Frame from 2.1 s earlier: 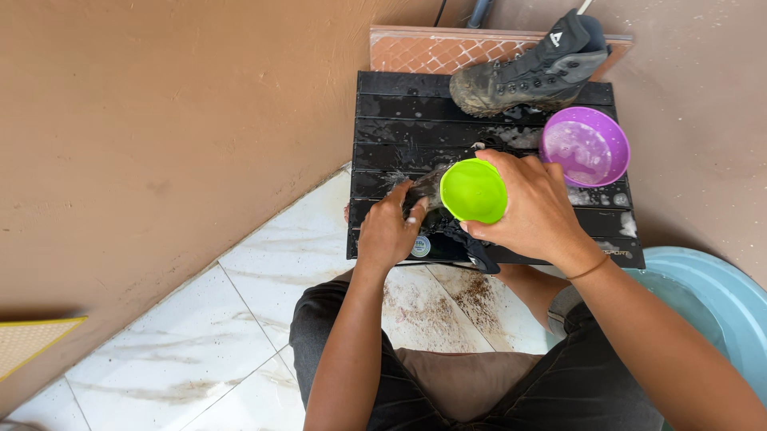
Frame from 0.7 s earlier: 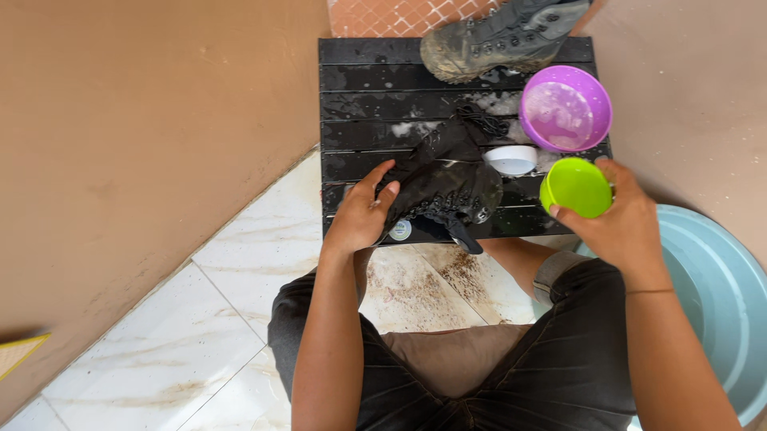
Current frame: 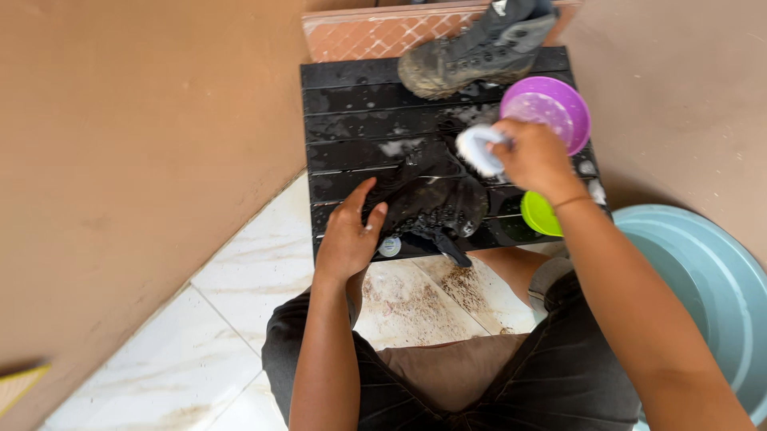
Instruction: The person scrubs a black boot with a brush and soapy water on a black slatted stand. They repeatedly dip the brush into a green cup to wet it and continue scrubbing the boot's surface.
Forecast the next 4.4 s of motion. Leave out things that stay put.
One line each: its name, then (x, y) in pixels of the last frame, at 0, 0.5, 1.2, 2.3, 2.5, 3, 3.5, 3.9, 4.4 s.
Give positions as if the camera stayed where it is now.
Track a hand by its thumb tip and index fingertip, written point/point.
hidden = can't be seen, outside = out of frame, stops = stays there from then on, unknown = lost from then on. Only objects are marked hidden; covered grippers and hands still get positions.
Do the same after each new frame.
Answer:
white scrub brush: (482, 148) (505, 142) (505, 107) (433, 143) (417, 162) (417, 160) (416, 166) (411, 175) (407, 174)
wet black boot: (431, 201) (427, 197) (431, 193) (425, 198) (418, 203) (421, 210) (417, 215) (417, 221) (413, 220)
left hand: (382, 207)/(375, 180) (388, 207)/(373, 179) (409, 223)/(377, 189) (419, 219)/(386, 198) (417, 219)/(386, 198) (420, 221)/(385, 199) (426, 228)/(390, 197) stops
right hand: (497, 150)/(491, 138) (525, 124)/(516, 130) (516, 112)/(514, 91) (423, 158)/(435, 148) (409, 181)/(420, 168) (410, 186)/(413, 138) (406, 190)/(412, 142) (397, 197)/(400, 152) (390, 199)/(394, 152)

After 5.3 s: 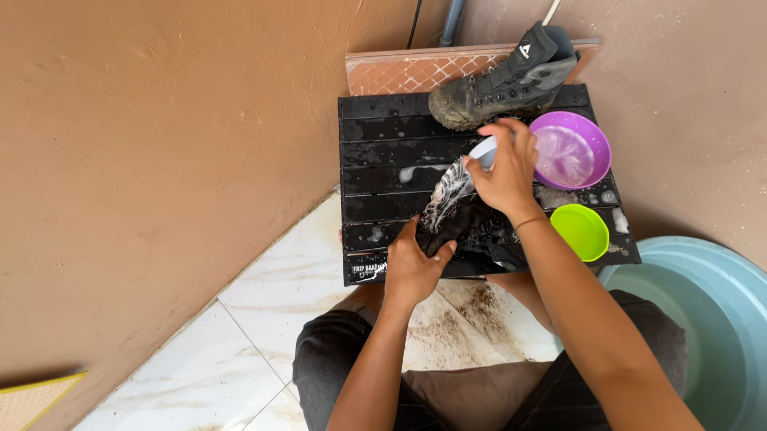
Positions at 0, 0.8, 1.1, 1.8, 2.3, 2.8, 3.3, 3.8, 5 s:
white scrub brush: (485, 152) (456, 164) (431, 227) (459, 180) (498, 257) (516, 260) (526, 220) (486, 182) (489, 191)
wet black boot: (461, 211) (451, 220) (475, 204) (446, 226) (433, 207) (443, 223) (438, 230) (439, 226) (447, 230)
left hand: (453, 244)/(416, 221) (452, 251)/(418, 216) (451, 259)/(427, 223) (448, 251)/(418, 218) (453, 253)/(432, 218) (412, 248)/(456, 183) (441, 261)/(402, 209) (457, 261)/(416, 213) (460, 254)/(457, 198)
right hand: (467, 163)/(481, 134) (438, 177)/(454, 148) (415, 249)/(414, 213) (449, 193)/(457, 167) (484, 265)/(491, 235) (503, 270)/(511, 237) (501, 227)/(547, 200) (462, 196)/(488, 153) (469, 203)/(480, 167)

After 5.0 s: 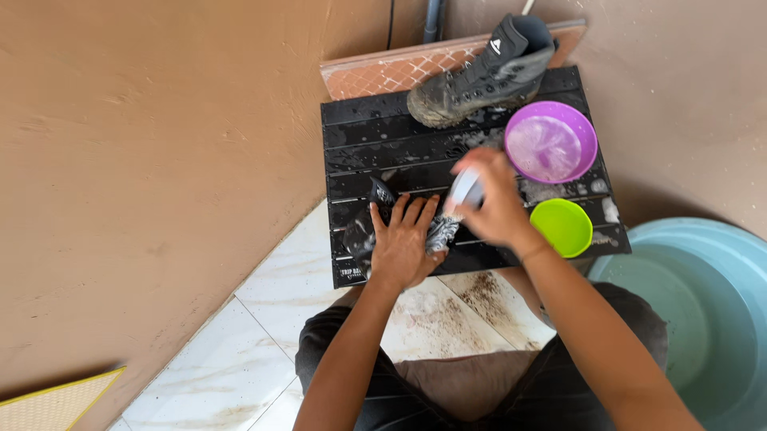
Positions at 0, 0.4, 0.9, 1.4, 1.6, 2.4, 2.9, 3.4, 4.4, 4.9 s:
white scrub brush: (464, 193) (488, 183) (482, 193) (468, 191) (478, 181) (472, 176) (463, 172) (430, 216) (461, 182) (465, 169)
wet black boot: (427, 230) (429, 229) (421, 225) (422, 226) (421, 227) (422, 225) (420, 227) (408, 233) (418, 224) (420, 226)
left hand: (440, 254)/(436, 198) (432, 261)/(439, 204) (427, 253)/(423, 196) (427, 253)/(424, 197) (427, 254)/(424, 197) (427, 253)/(424, 198) (427, 254)/(417, 196) (423, 257)/(403, 201) (428, 255)/(407, 199) (428, 254)/(417, 197)
right hand: (444, 206)/(456, 168) (470, 193)/(489, 162) (464, 199)/(485, 172) (447, 195)/(470, 168) (461, 185)/(485, 165) (453, 182)/(472, 157) (440, 184)/(454, 149) (418, 237)/(408, 201) (438, 191)/(451, 154) (448, 178)/(462, 148)

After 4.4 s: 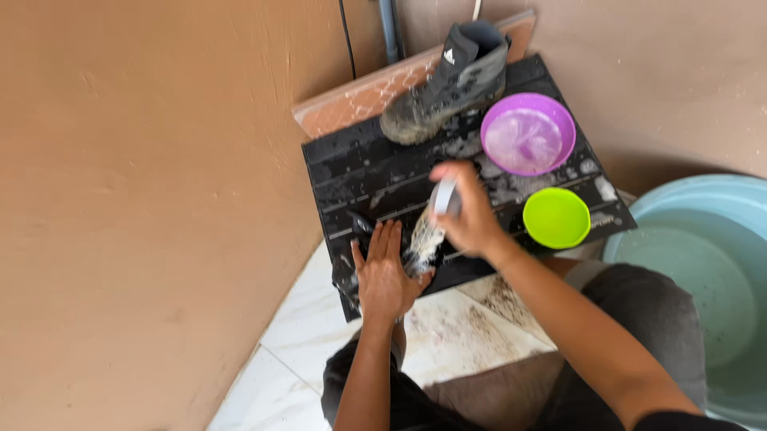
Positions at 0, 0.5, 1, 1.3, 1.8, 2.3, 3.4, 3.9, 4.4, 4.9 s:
white scrub brush: (446, 198) (449, 184) (452, 181) (450, 182) (443, 199) (423, 241) (456, 207) (445, 209) (434, 204) (433, 215)
wet black boot: (413, 245) (416, 247) (418, 247) (416, 245) (412, 251) (406, 260) (413, 251) (407, 245) (417, 247) (421, 251)
left hand: (430, 274)/(398, 223) (429, 273)/(408, 219) (427, 273)/(427, 223) (428, 272)/(430, 229) (428, 273)/(392, 220) (424, 276)/(394, 226) (424, 266)/(406, 217) (422, 263)/(398, 217) (440, 263)/(406, 214) (440, 262)/(404, 212)
right hand: (425, 210)/(432, 172) (434, 195)/(442, 164) (435, 188)/(443, 163) (432, 191)/(443, 164) (434, 215)/(426, 183) (411, 263)/(402, 230) (427, 220)/(444, 200) (425, 214)/(439, 193) (418, 210)/(429, 185) (418, 227)/(423, 200)

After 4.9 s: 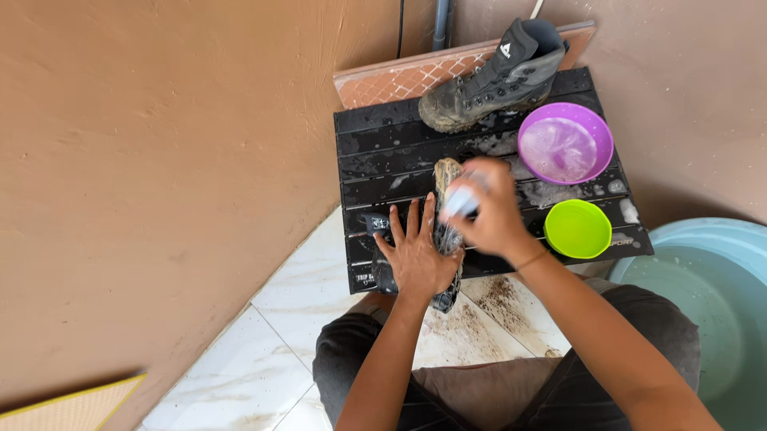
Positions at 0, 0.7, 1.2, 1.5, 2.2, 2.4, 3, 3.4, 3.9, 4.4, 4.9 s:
white scrub brush: (460, 202) (459, 217) (450, 210) (453, 195) (435, 184) (444, 157) (449, 160) (437, 149) (431, 143) (450, 147) (448, 170)
left hand: (457, 251)/(429, 196) (456, 252)/(429, 197) (456, 251)/(429, 200) (454, 252)/(429, 198) (457, 247)/(428, 203) (455, 248)/(428, 197) (454, 250)/(428, 197) (455, 249)/(429, 197) (455, 249)/(429, 197) (453, 250)/(428, 197) (457, 246)/(414, 200)
right hand: (443, 212)/(452, 186) (440, 241)/(441, 211) (431, 228)/(432, 195) (439, 209)/(444, 177) (417, 203)/(417, 169) (429, 170)/(435, 141) (433, 171)/(434, 143) (424, 163)/(427, 132) (416, 154)/(423, 129) (430, 159)/(443, 128) (438, 182)/(436, 154)

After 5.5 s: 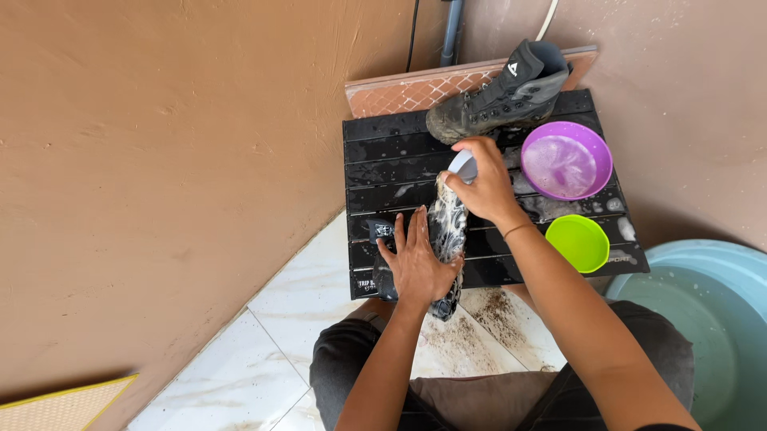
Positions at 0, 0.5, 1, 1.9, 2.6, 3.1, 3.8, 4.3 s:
white scrub brush: (461, 166) (436, 219) (455, 212) (452, 230) (468, 193) (456, 222) (453, 244) (467, 240)
wet black boot: (441, 241) (442, 266) (439, 244) (439, 248) (443, 244) (440, 247) (439, 243) (443, 240)
left hand: (462, 258)/(422, 209) (464, 259)/(423, 212) (459, 256)/(420, 212) (455, 261)/(422, 210) (474, 285)/(438, 218) (459, 283)/(429, 215) stops
right hand: (444, 179)/(456, 148) (422, 238)/(424, 208) (443, 226)/(444, 198) (436, 243)/(439, 216) (449, 203)/(464, 176) (442, 230)/(445, 206) (435, 259)/(436, 239) (446, 251)/(453, 231)

